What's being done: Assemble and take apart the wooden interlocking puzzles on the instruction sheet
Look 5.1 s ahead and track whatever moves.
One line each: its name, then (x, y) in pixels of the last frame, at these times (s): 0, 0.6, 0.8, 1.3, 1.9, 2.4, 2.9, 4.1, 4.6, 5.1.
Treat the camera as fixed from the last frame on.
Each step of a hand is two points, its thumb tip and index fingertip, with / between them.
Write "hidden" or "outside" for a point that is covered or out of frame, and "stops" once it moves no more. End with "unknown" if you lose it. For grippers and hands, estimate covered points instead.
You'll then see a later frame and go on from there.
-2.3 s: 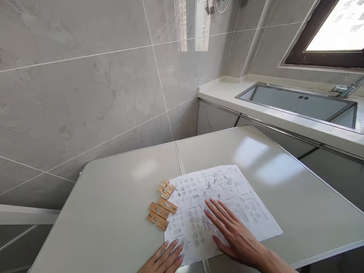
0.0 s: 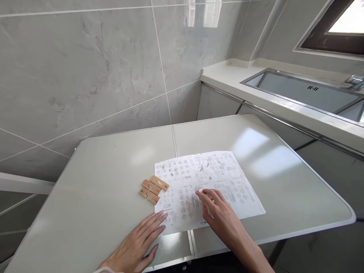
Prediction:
small notched wooden block: hidden (206, 204) (207, 204) (205, 202) (207, 205) (202, 204) (195, 195) (200, 206) (197, 205) (196, 204)
small notched wooden block: hidden hidden (219, 206) (223, 208) (207, 204) (201, 198) (194, 191) (198, 200) (195, 198) (192, 197)
small notched wooden block: hidden (212, 211) (213, 207) (213, 207) hidden hidden (210, 203) (205, 201) stops
left hand: (153, 241)/(169, 227) (191, 211)/(196, 203) (208, 217)/(207, 196) (209, 212)/(201, 191) (210, 219)/(199, 194) (207, 219)/(195, 195) (199, 206)/(187, 188) (205, 218)/(196, 193) (205, 219)/(193, 195) (204, 219)/(190, 199)
right hand: (209, 205)/(195, 194) (212, 211)/(205, 194) (223, 216)/(220, 200) (227, 213)/(224, 211) (214, 205)/(211, 202) (207, 196)/(206, 199) (211, 208)/(216, 208) (208, 203)/(204, 200) (206, 203)/(202, 204) (204, 204)/(201, 203)

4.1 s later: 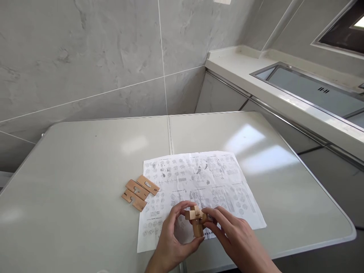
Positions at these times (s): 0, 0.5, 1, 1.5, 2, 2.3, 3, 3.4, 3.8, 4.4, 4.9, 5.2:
small notched wooden block: (197, 224) (193, 225) (191, 223) (193, 223) (196, 227) (193, 226) (192, 228) (202, 208) (238, 163) (236, 157) stops
small notched wooden block: (193, 215) (190, 213) (187, 213) (188, 213) (190, 216) (186, 213) (189, 223) (202, 207) (238, 163) (236, 157) stops
small notched wooden block: (203, 218) (202, 220) (200, 219) (201, 219) (198, 222) (196, 218) (195, 222) (203, 205) (238, 163) (236, 157) stops
left hand: (200, 236)/(191, 204) (201, 241)/(187, 206) (200, 241)/(184, 211) (201, 238)/(185, 210) (206, 246)/(192, 211) (201, 242)/(187, 208) (197, 253)/(183, 209) (194, 234)/(182, 197) (188, 215)/(188, 209) (187, 213)/(190, 212) (184, 216)/(188, 215) (157, 202)/(145, 190)
right hand: (207, 220)/(200, 214) (204, 221)/(198, 218) (201, 221)/(196, 217) (200, 220)/(196, 217) (203, 224)/(197, 219) (209, 219)/(201, 211) (199, 216)/(206, 239) (211, 204)/(217, 226) (245, 166)/(244, 179) (243, 158)/(239, 171) (223, 184)/(226, 198) (222, 184)/(225, 197)

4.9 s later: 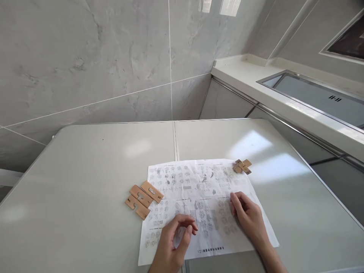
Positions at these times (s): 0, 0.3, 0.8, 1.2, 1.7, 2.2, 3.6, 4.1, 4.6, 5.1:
flat wooden slat with oval slot: (152, 192) (152, 192) (153, 192) (154, 192) (154, 193) (192, 201) (223, 206) (223, 206) (228, 203) (219, 190)
flat notched wooden slat: (141, 196) (141, 196) (147, 200) (149, 201) (150, 203) (187, 209) (213, 208) stops
flat notched wooden slat: (138, 207) (138, 207) (146, 209) (147, 210) (148, 213) (185, 220) (201, 198) (196, 189) (211, 196) (211, 197)
left hand: (191, 226)/(195, 226) (162, 210)/(151, 196) (163, 201)/(142, 180) (160, 199)/(146, 181) (161, 202)/(147, 183) (196, 218)/(187, 185) (203, 207)/(196, 193) (192, 193)/(189, 196) (204, 197)/(197, 210) (205, 198)/(195, 209)
right hand: (232, 194)/(234, 209) (231, 194)/(233, 208) (232, 194)/(234, 208) (232, 195)/(234, 208) (232, 194)/(233, 208) (224, 201)/(222, 212) (223, 208)/(229, 224) (223, 208)/(228, 224) (227, 205)/(226, 217) (218, 196)/(214, 181)

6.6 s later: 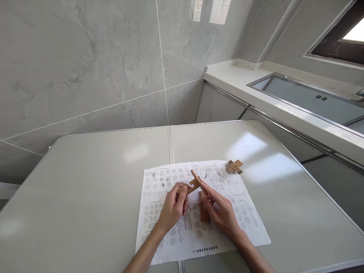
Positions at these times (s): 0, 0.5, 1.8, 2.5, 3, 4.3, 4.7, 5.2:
flat wooden slat with oval slot: (199, 183) (199, 184) (197, 187) (197, 188) (197, 187) (195, 192) (197, 187) (192, 190)
left hand: (188, 188)/(192, 192) (188, 189)/(191, 194) (188, 190)/(189, 197) (188, 191)/(190, 197) (187, 190)/(188, 198) (190, 191)/(192, 196) (195, 194)/(196, 205) (195, 194)/(198, 200)
right hand: (205, 198)/(200, 183) (204, 200)/(200, 184) (204, 201)/(198, 188) (203, 201)/(198, 191) (203, 201)/(198, 190) (202, 201)/(196, 193) (207, 197)/(202, 190) (204, 200)/(197, 195)

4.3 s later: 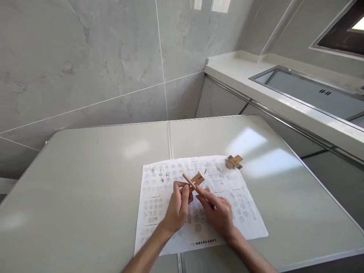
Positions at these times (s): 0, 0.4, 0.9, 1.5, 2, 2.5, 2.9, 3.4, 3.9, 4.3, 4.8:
flat wooden slat with oval slot: (193, 187) (195, 182) (191, 185) (191, 184) (191, 181) (191, 182) (191, 182) (190, 182) (188, 180) (188, 183) (193, 185)
flat notched wooden slat: (208, 213) (208, 213) (208, 213) (208, 213) (208, 213) (208, 213) (210, 204) (206, 203) (213, 198) (225, 183) (220, 187)
flat notched wooden slat: (194, 183) (195, 181) (195, 180) (193, 178) (192, 176) (193, 176) (193, 176) (192, 175) (193, 176) (195, 179) (198, 181)
left hand: (188, 186)/(191, 191) (194, 189)/(194, 200) (193, 189)/(196, 195) (191, 187)/(195, 194) (191, 187)/(193, 195) (191, 188)/(193, 196) (192, 188)/(194, 196) (191, 187)/(193, 193) (187, 186)/(192, 190) (186, 186)/(191, 183) (190, 187)/(192, 185)
right hand: (201, 196)/(195, 188) (206, 192)/(201, 185) (203, 195)/(196, 190) (205, 192)/(202, 188) (205, 190)/(206, 190) (203, 193)/(204, 190) (202, 192)/(204, 187) (198, 196)/(200, 193) (213, 184)/(210, 191) (224, 177)/(217, 176) (221, 192)/(212, 173)

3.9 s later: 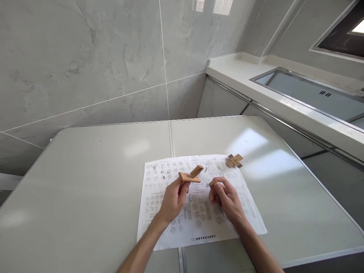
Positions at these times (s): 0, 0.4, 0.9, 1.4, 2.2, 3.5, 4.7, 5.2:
flat wooden slat with oval slot: (189, 177) (189, 180) (194, 182) (194, 182) (194, 182) (195, 182) (200, 177) (197, 176)
flat notched wooden slat: (214, 190) (224, 176) (218, 180) (207, 181) (198, 179) stops
flat notched wooden slat: (195, 174) (196, 177) (199, 179) (196, 179) (198, 178) (199, 179) (197, 181) (195, 179)
left hand: (189, 183)/(193, 188) (188, 183)/(192, 180) (191, 185)/(193, 182) (191, 185)/(193, 183) (189, 184)/(191, 186) (191, 187)/(191, 186) (192, 188)/(190, 191) (188, 185)/(190, 183)
right hand: (213, 182)/(210, 189) (225, 175)/(218, 174) (221, 189)/(212, 171) (213, 185)/(205, 188) (202, 189)/(202, 169) (201, 186)/(207, 170) (205, 182)/(210, 168) (203, 182)/(205, 179)

